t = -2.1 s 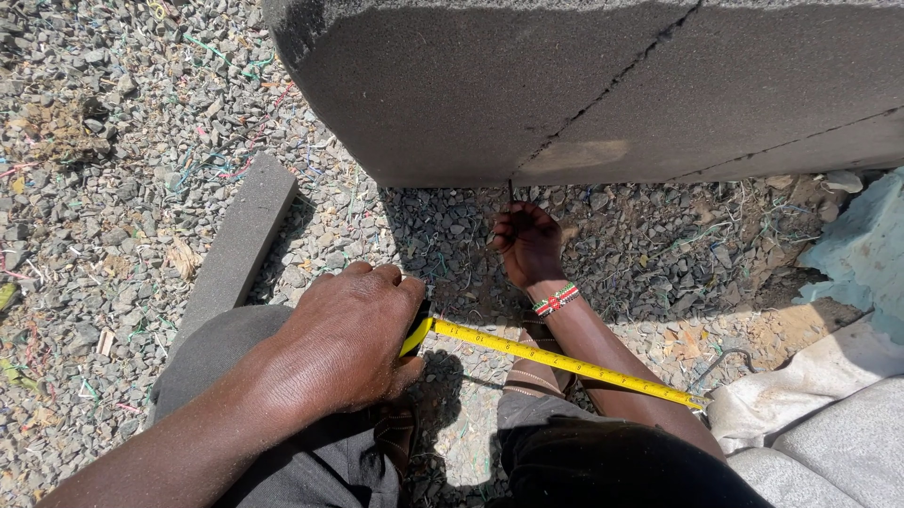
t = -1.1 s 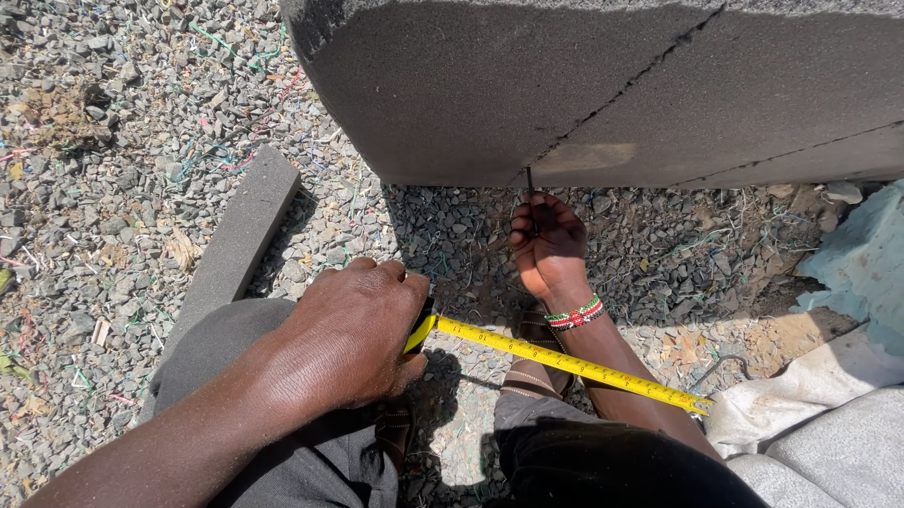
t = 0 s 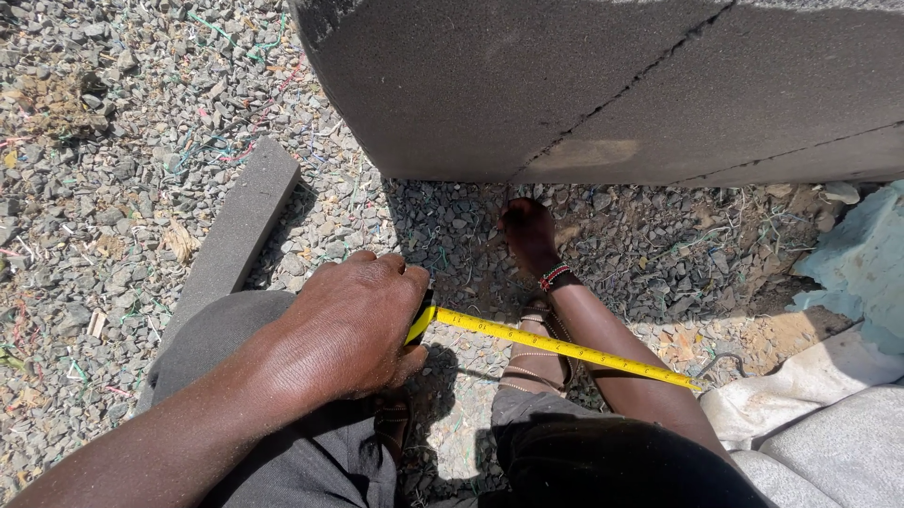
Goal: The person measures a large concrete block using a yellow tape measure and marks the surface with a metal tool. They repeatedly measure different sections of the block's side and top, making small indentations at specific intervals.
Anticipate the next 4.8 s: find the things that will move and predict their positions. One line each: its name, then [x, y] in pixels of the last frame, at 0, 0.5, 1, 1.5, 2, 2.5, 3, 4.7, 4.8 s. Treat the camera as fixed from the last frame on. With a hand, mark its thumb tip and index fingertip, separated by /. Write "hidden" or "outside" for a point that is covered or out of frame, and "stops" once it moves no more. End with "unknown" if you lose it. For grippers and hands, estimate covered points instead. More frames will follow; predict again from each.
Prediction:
yellow tape measure: [421, 322] [419, 324] [420, 326] [419, 329] [418, 328] [419, 327] [419, 321] [376, 259] [376, 278]
thin metal marking tool: [506, 198] [511, 194] [519, 188] [546, 169] [554, 152] [555, 150] [508, 195] hidden hidden
left hand: [423, 353]/[405, 299] [422, 353]/[403, 302] [421, 357]/[404, 302] [421, 361]/[404, 304] [418, 358]/[401, 306] [418, 358]/[404, 303] [418, 358]/[403, 298] [394, 295]/[357, 250] [388, 300]/[358, 258]
right hand: [503, 214]/[497, 224] [506, 201]/[502, 202] [515, 195]/[510, 196] [544, 177]/[538, 176] [549, 165]/[548, 165] [549, 166]/[547, 172] [509, 207]/[509, 225] [429, 305]/[433, 300] [437, 304]/[437, 299]

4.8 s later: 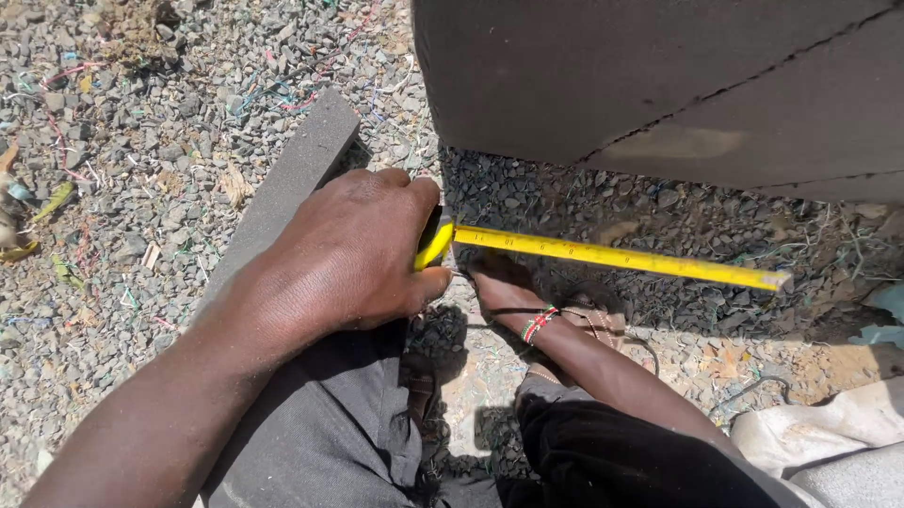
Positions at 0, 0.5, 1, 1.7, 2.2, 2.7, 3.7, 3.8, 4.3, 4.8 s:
yellow tape measure: [435, 244] [449, 300] [446, 300] [442, 300] [438, 300] [434, 299] [440, 208] [454, 221] [535, 184] [563, 175]
thin metal marking tool: hidden [753, 93] [717, 123] [600, 157] [748, 108] [611, 150] hidden hidden [772, 254] [841, 249]
left hand: [445, 269]/[418, 221] [450, 344]/[444, 298] [445, 344]/[447, 300] [440, 342]/[439, 298] [435, 340]/[436, 297] [433, 339]/[433, 294] [471, 244]/[439, 184] [475, 253]/[454, 196] [540, 212]/[510, 182] [570, 192]/[549, 171]
right hand: [475, 279]/[475, 274] [724, 139]/[716, 156] [716, 155]/[704, 181] [602, 174]/[594, 190] [737, 160]/[745, 154] [611, 210]/[627, 164] [575, 256]/[576, 246] [556, 284]/[561, 305] [754, 247]/[760, 239] [813, 217]/[830, 228]

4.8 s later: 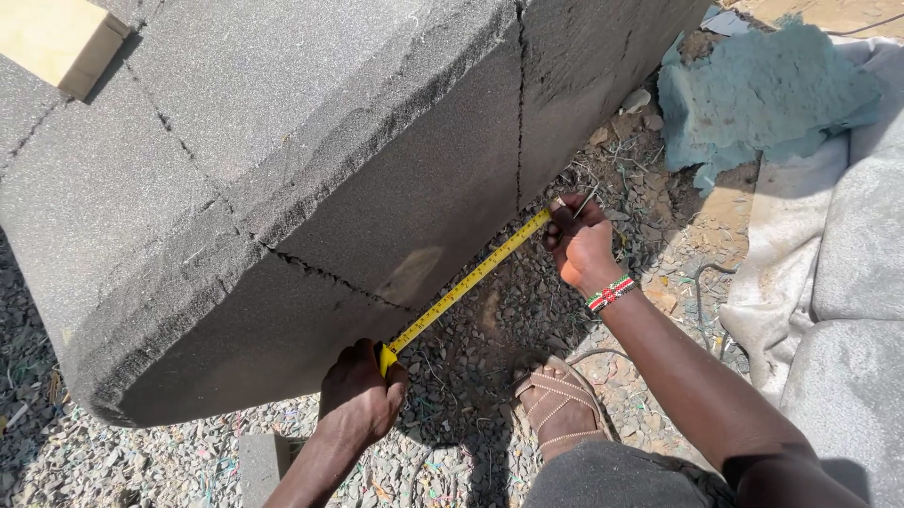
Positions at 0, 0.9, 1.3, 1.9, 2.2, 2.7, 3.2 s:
yellow tape measure: [386, 357] [347, 405] [365, 371] [354, 368] [371, 379] [379, 370] [284, 369]
thin metal marking tool: [585, 203] [640, 104] [647, 94] [657, 79] [656, 104] [486, 235] [346, 259]
left hand: [397, 363]/[381, 360] [360, 413]/[354, 382] [366, 381]/[362, 367] [359, 375]/[357, 366] [387, 392]/[372, 388] [397, 392]/[387, 349] [307, 374]/[284, 335]
right hand: [551, 206]/[563, 203] [614, 106]/[615, 102] [637, 100]/[624, 94] [628, 102]/[631, 83] [618, 125]/[628, 115] [461, 265]/[463, 254] [367, 264]/[352, 254]

